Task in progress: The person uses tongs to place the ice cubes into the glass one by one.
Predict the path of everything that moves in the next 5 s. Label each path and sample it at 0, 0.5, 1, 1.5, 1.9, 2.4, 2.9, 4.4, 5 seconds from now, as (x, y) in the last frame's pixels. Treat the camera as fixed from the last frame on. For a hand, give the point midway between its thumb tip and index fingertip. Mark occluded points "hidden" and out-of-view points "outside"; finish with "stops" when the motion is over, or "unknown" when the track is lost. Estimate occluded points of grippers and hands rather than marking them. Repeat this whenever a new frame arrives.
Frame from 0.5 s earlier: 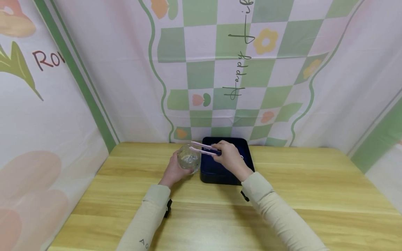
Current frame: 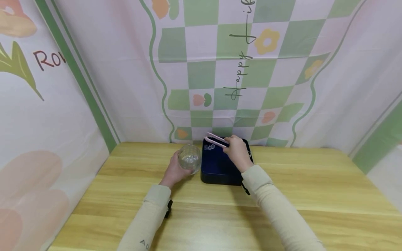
pink and purple tongs: (218, 141) (223, 147) (219, 149) (218, 151) (218, 152) (219, 152) (221, 148) (207, 154) (207, 155)
clear ice cube: (210, 148) (210, 148) (210, 148) (209, 148) (208, 149) (210, 149) (210, 144) (192, 150) (192, 152)
right hand: (232, 144) (236, 150) (233, 152) (232, 153) (231, 154) (233, 154) (236, 150) (221, 157) (221, 159)

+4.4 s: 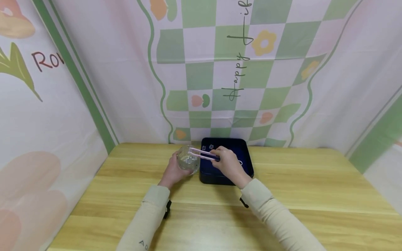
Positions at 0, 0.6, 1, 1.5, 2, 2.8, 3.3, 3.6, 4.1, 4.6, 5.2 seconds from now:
pink and purple tongs: (205, 155) (205, 156) (206, 153) (216, 144) (222, 148) (220, 149) (219, 151) (219, 152) (221, 152) (223, 149) (218, 146)
right hand: (219, 157) (219, 159) (220, 156) (230, 147) (236, 151) (234, 152) (233, 153) (232, 155) (236, 154) (238, 153) (233, 151)

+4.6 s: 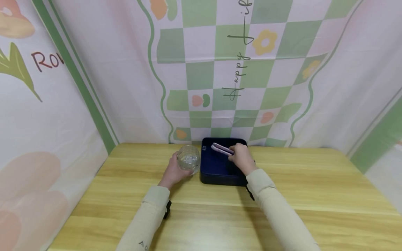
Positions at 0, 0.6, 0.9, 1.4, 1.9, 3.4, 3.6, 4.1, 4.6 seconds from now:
pink and purple tongs: (224, 149) (218, 146) (211, 149) (206, 156) (206, 156) (216, 144) (217, 144) (220, 149) (217, 150)
clear ice cube: (214, 146) (206, 142) (198, 144) (191, 153) (191, 153) hidden hidden hidden hidden
right hand: (239, 153) (233, 151) (226, 153) (220, 158) (220, 159) (229, 149) (232, 148) (234, 152) (231, 152)

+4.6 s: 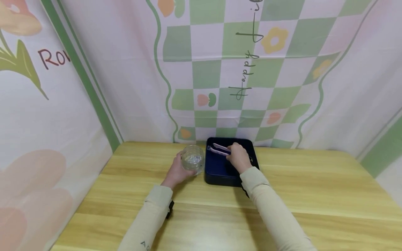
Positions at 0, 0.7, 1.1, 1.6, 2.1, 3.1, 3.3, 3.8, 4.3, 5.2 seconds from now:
pink and purple tongs: (222, 150) (219, 150) (219, 152) (220, 152) (227, 151) (213, 151) (210, 154) (209, 156) (211, 156) (214, 152)
clear ice cube: (209, 148) (209, 148) (209, 149) (210, 149) (216, 148) (199, 148) (196, 151) (194, 153) (196, 153) hidden
right hand: (236, 152) (234, 153) (234, 154) (235, 155) (243, 154) (228, 155) (225, 157) (223, 159) (224, 159) (229, 155)

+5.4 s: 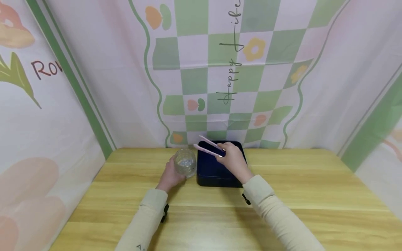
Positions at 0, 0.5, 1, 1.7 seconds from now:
pink and purple tongs: (211, 147) (240, 141) (260, 157) (263, 161)
left hand: (189, 166) (187, 167) (186, 166) (173, 164)
right hand: (225, 151) (254, 148) (272, 166) (274, 169)

